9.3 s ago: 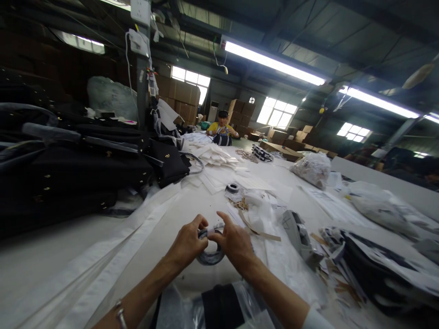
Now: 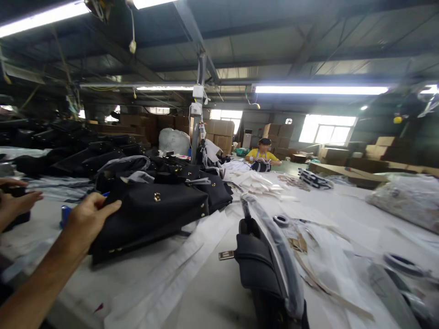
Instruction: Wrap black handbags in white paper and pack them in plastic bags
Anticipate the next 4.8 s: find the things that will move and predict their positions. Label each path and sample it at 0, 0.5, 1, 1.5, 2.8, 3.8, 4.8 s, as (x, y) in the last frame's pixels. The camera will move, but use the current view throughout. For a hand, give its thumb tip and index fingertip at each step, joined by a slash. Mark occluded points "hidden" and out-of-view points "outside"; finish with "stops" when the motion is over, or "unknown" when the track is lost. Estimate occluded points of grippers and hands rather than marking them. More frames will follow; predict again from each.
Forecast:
black handbag with gold clasp and open flap: hidden hidden hidden (261, 305) (274, 317) (266, 319) (262, 318)
black handbag with gold clasp: (150, 212) (166, 179) (173, 175) stops
left hand: (124, 200)/(112, 206) (156, 172)/(149, 173) (213, 255)/(215, 246) (216, 300)/(233, 266) outside/(268, 314) (214, 314)/(216, 308) (212, 277)/(212, 281)

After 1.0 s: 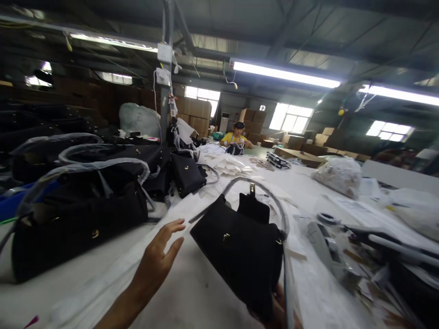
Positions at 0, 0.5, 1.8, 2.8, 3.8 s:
black handbag with gold clasp and open flap: hidden (228, 273) (238, 280) (231, 284) (228, 283)
left hand: (181, 240)/(185, 230) (185, 279)/(203, 245) (226, 305)/(233, 281) (182, 292)/(184, 286) (181, 259)/(182, 263)

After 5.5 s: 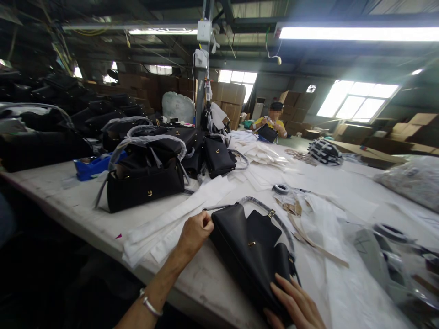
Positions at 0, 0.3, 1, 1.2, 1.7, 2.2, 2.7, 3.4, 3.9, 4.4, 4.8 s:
black handbag with gold clasp and open flap: (250, 254) (250, 254) (250, 254) (249, 252) (248, 250) (240, 234) (242, 233) (242, 232) (242, 230) (240, 226) (240, 226)
left hand: (210, 223)/(209, 227) (204, 233)/(204, 239) (208, 234)/(210, 236) (208, 229)/(210, 232) (200, 223)/(199, 228) (225, 272)/(230, 275) (238, 281)/(237, 277) (237, 272)/(242, 278) (233, 269)/(236, 275) (226, 261)/(229, 269) (224, 260)/(225, 270)

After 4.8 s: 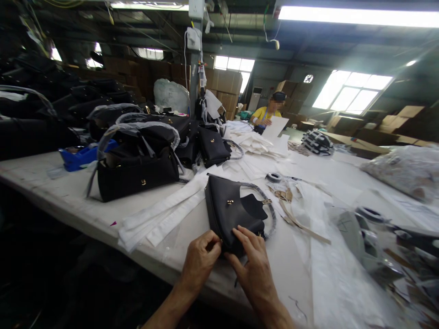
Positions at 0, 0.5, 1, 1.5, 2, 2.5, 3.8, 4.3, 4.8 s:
black handbag with gold clasp and open flap: (233, 211) (233, 211) (233, 211) (234, 212) (234, 212) (234, 212) (235, 209) (238, 230) (244, 238)
left hand: (218, 242)/(218, 250) (209, 248)/(212, 249) (210, 248)/(214, 253) (213, 252)/(213, 254) (213, 248)/(218, 253) (180, 244)/(187, 244) (106, 278)/(119, 261) unknown
right hand: (233, 251)/(233, 230) (232, 249)/(233, 230) (232, 249)/(233, 231) (232, 250)/(233, 231) (233, 251)/(232, 232) (233, 251)/(233, 232) (233, 245)/(236, 226) (271, 272)/(259, 264) (257, 277)/(247, 239)

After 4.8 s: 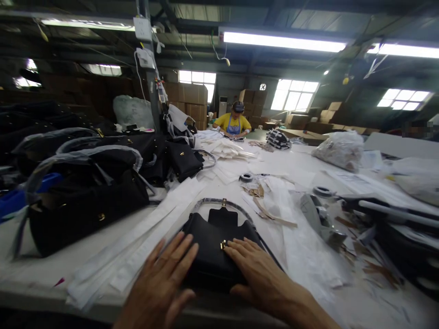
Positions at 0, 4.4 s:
left hand: (177, 283)/(191, 250) (221, 275)/(229, 264)
right hand: (238, 285)/(223, 249) (234, 174)/(232, 170)

